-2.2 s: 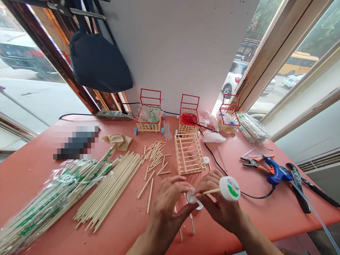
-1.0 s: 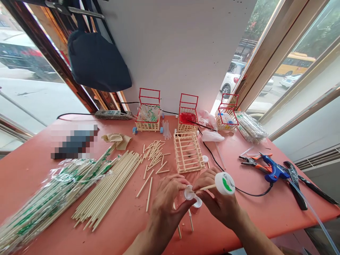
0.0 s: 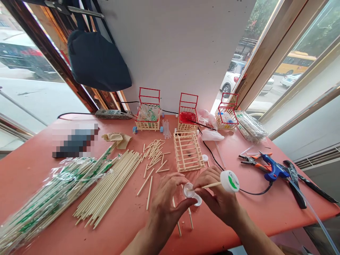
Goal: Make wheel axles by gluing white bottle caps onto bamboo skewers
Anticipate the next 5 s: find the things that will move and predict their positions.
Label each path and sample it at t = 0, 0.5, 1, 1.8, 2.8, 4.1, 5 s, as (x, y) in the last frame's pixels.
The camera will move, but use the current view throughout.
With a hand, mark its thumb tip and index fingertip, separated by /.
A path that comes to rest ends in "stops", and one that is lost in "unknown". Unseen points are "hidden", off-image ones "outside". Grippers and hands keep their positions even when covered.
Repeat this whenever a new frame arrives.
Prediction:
bamboo skewer with green-printed cap wheel: (212, 185) (211, 185) (213, 182) (213, 177) (215, 162) (214, 164) (212, 163)
white bottle cap: (189, 190) (188, 190) (189, 189) (189, 188) (204, 174) (195, 174) (196, 175)
left hand: (194, 195)/(188, 184) (193, 193)/(188, 184) (194, 196)/(187, 179) (189, 191)/(189, 181) (189, 189)/(185, 178) (197, 178)/(193, 171) (194, 176)/(195, 168)
right hand: (196, 188)/(195, 193) (196, 187)/(194, 192) (197, 184)/(197, 189) (202, 179)/(200, 186) (214, 158)/(209, 168) (209, 162)/(203, 170) (208, 161)/(202, 168)

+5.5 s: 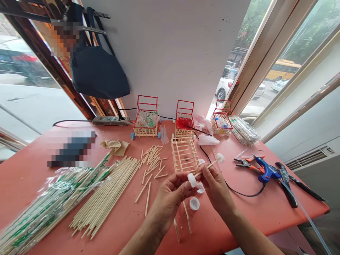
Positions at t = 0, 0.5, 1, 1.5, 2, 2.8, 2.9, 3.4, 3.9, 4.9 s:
left hand: (193, 180)/(192, 176) (191, 180)/(190, 176) (192, 179)/(191, 175) (201, 189)/(191, 172) (197, 186)/(191, 177) (196, 185)/(191, 176) (193, 181)/(190, 175) (193, 180)/(189, 177) (193, 182)/(189, 179) (189, 180)/(192, 172)

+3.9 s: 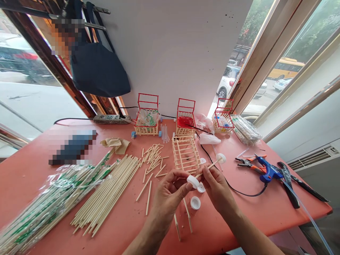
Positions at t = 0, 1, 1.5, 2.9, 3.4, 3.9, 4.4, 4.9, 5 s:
bamboo skewer with green-printed cap wheel: (208, 169) (211, 169) (219, 174) (221, 181) (220, 181) (221, 181) (221, 180) (220, 178) (220, 178)
left hand: (195, 181)/(190, 179) (190, 180)/(193, 172) (188, 179)/(193, 172) (187, 178)/(191, 171) (188, 178)/(191, 171) (189, 179)/(191, 171) (189, 181)/(191, 172) stops
right hand: (204, 167)/(199, 176) (207, 167)/(201, 174) (208, 173)/(203, 178) (206, 179)/(202, 183) (206, 180)/(202, 183) (207, 179)/(202, 184) (208, 179)/(202, 182) stops

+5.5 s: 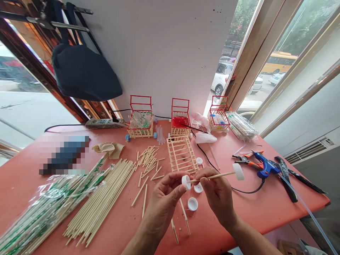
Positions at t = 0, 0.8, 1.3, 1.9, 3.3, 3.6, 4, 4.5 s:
bamboo skewer with green-printed cap wheel: (214, 177) (209, 165) (206, 165) (211, 163) stops
white bottle cap: (186, 183) (192, 177) (194, 177) (199, 172) (202, 172) stops
left hand: (186, 183)/(186, 174) (189, 187)/(187, 173) (182, 180)/(185, 176) (174, 175)/(176, 185) (175, 177)/(177, 186) (172, 176)/(172, 192) (171, 174)/(174, 190) (177, 177)/(177, 189)
right hand: (202, 176)/(197, 182) (206, 164)/(200, 172) (204, 162)/(200, 171) (208, 160)/(205, 166) stops

